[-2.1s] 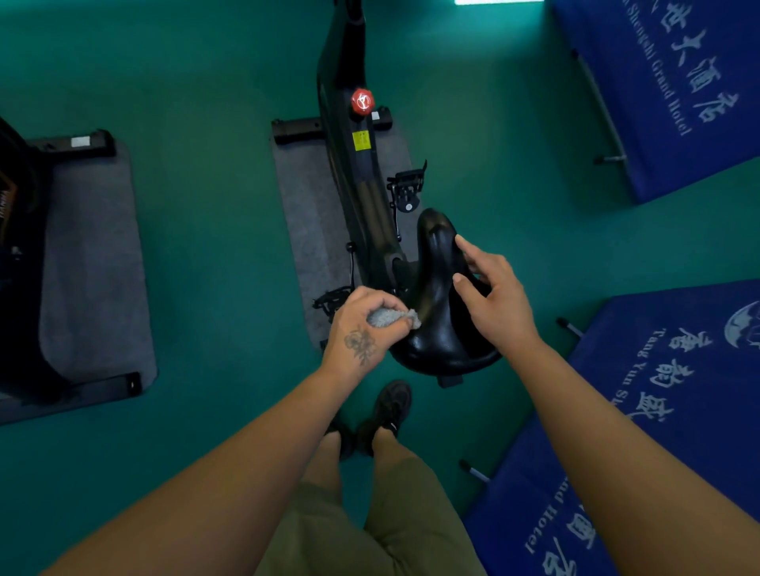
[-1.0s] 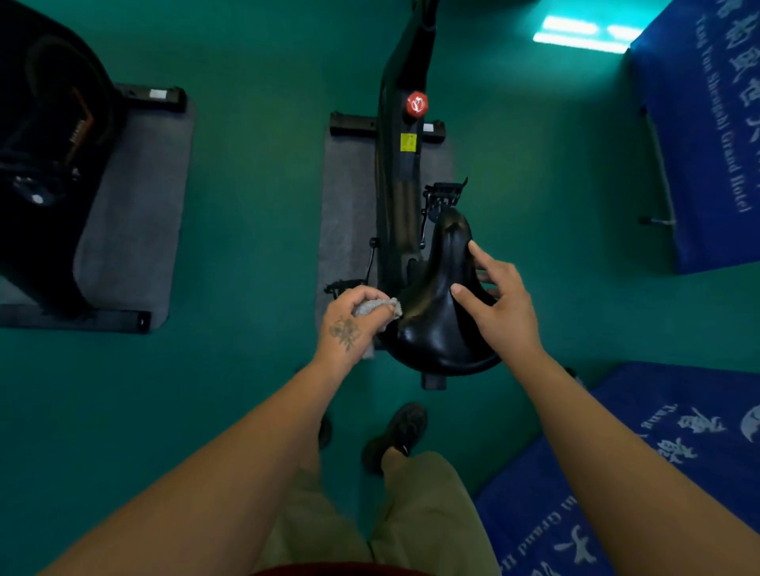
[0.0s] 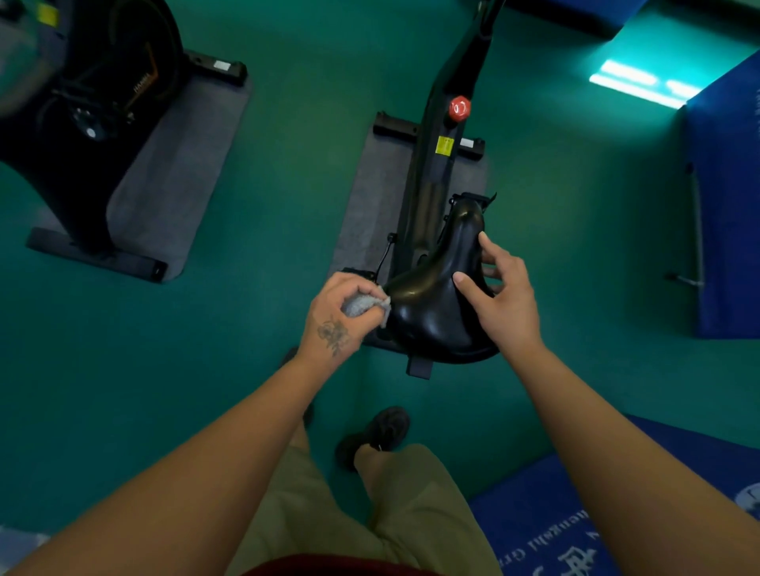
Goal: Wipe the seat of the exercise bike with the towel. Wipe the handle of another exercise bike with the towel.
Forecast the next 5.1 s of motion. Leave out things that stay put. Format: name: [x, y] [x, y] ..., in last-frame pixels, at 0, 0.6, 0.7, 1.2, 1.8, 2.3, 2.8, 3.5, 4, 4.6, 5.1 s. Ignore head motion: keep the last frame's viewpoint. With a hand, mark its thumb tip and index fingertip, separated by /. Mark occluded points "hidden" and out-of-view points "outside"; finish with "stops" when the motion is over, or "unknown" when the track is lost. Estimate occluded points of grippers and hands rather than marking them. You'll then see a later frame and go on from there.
small grey towel: [367, 305] [368, 292] [372, 292] [372, 275] [449, 249] [597, 319] outside outside outside outside outside
left hand: [384, 310]/[383, 302] [380, 285]/[385, 280] [382, 289]/[389, 281] [384, 279]/[385, 262] [452, 291]/[467, 207] [502, 276]/[527, 208] [739, 394]/[741, 297] outside outside outside outside
right hand: [457, 276]/[482, 235] [457, 276]/[483, 235] [456, 276]/[483, 235] [457, 276]/[482, 236] [446, 262]/[473, 234] [604, 326]/[647, 300] outside outside outside outside outside

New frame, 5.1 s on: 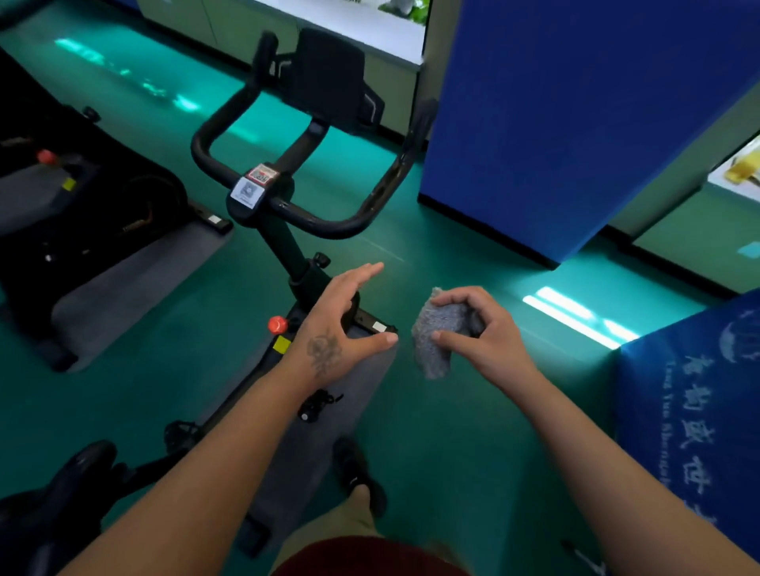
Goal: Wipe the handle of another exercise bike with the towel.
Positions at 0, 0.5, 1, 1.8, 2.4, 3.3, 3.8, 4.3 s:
small grey towel: [437, 329] [390, 222] [415, 154] [417, 109] [423, 111] [422, 121] [421, 126] [416, 133]
left hand: [396, 335]/[383, 264] [329, 242]/[313, 184] [402, 174]/[392, 127] [412, 121]/[401, 100] [427, 113]/[416, 94] [433, 122]/[413, 112] [430, 126]/[410, 116] [425, 137]/[406, 118]
right hand: [434, 337]/[437, 307] [392, 230]/[386, 191] [418, 159]/[419, 125] [449, 99]/[439, 78] [442, 118]/[430, 100] [436, 113]/[431, 100] stops

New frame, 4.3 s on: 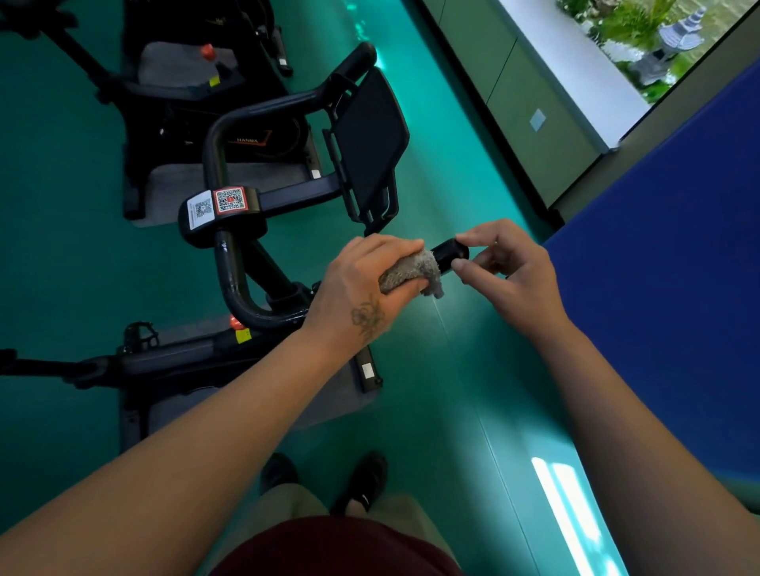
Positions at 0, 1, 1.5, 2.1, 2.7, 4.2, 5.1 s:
small grey towel: [413, 271] [389, 285] [418, 269] [405, 277] [392, 286] [363, 296] [326, 308]
left hand: [421, 283]/[416, 245] [396, 298]/[386, 279] [428, 278]/[417, 261] [419, 283]/[407, 270] [407, 290]/[393, 278] [377, 305]/[365, 287] [339, 317]/[327, 299]
right hand: [457, 262]/[463, 246] [456, 259]/[461, 243] [457, 260]/[463, 243] [456, 261]/[461, 245] [422, 273]/[427, 258] [422, 279]/[424, 263] [419, 279]/[422, 265]

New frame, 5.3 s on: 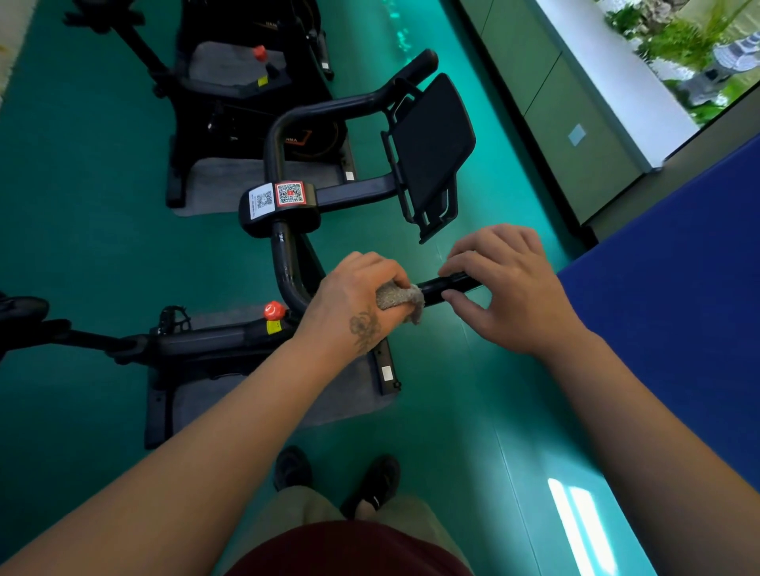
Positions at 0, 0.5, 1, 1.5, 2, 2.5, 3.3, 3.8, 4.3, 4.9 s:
small grey towel: [401, 297] [369, 305] [366, 308] [392, 301] [391, 303] [365, 307] [362, 309] [357, 310] [327, 317] [313, 318]
left hand: [419, 308]/[405, 290] [382, 314]/[371, 294] [374, 314]/[368, 293] [402, 310]/[393, 289] [401, 312]/[391, 291] [376, 315]/[367, 297] [374, 317]/[366, 299] [367, 319]/[359, 298] [335, 327]/[333, 301] [320, 327]/[318, 296]
right hand: [451, 290]/[451, 273] [444, 292]/[440, 280] [445, 290]/[441, 280] [444, 287]/[442, 283] [442, 289]/[442, 282] [444, 288]/[441, 282] [399, 306]/[396, 290] [393, 313]/[390, 292] stops

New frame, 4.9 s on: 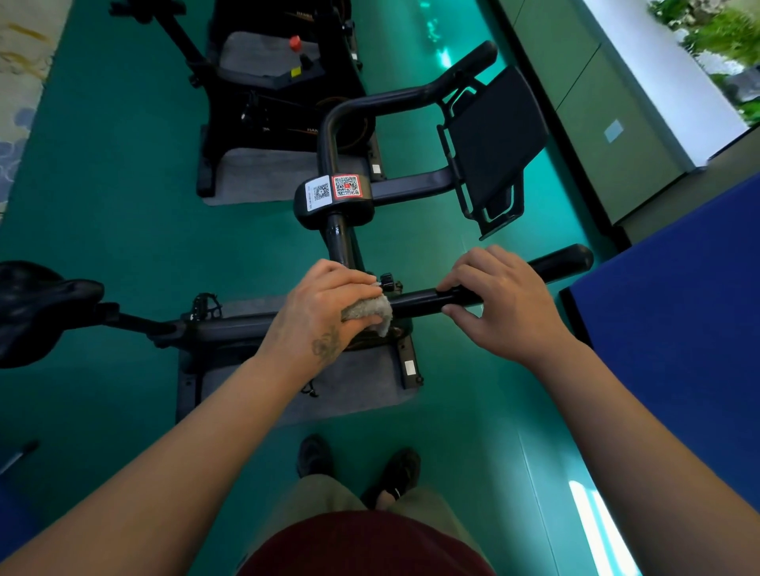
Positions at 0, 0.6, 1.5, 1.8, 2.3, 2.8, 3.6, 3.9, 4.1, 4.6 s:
small grey towel: [370, 311] [368, 312] [342, 279] [356, 314] [344, 268] [343, 263] [342, 255] [343, 253] [340, 235] [342, 241]
left hand: [378, 320]/[375, 290] [371, 319]/[371, 289] [353, 271]/[334, 256] [366, 296]/[346, 286] [356, 265]/[335, 261] [355, 260]/[339, 254] [350, 255]/[339, 250] [353, 251]/[341, 244] [351, 234]/[338, 226] [354, 243]/[339, 220]

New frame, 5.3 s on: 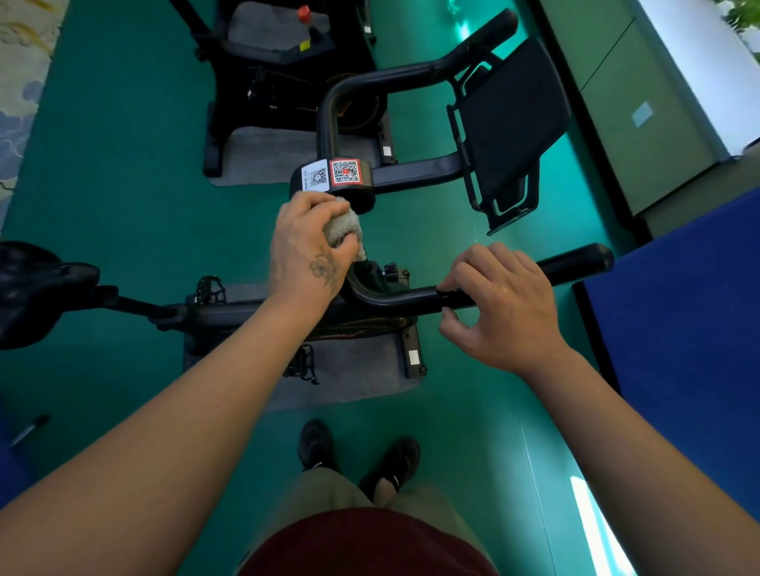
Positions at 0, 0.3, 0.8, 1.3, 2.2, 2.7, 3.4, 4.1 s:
small grey towel: [344, 228] [344, 248] [343, 244] [353, 258] [499, 296] [560, 326] [618, 342] [599, 295]
left hand: [354, 236]/[346, 210] [352, 254]/[348, 230] [351, 244]/[346, 221] [363, 251]/[357, 219] [503, 313]/[500, 242] [526, 312]/[532, 269] [565, 313]/[570, 268] [533, 294]/[561, 256]
right hand: [448, 303]/[454, 287] [449, 304]/[455, 288] [448, 305]/[455, 289] [441, 306]/[442, 281] [525, 310]/[547, 308] [638, 351]/[590, 344] [650, 348]/[609, 321] [621, 291]/[610, 272]

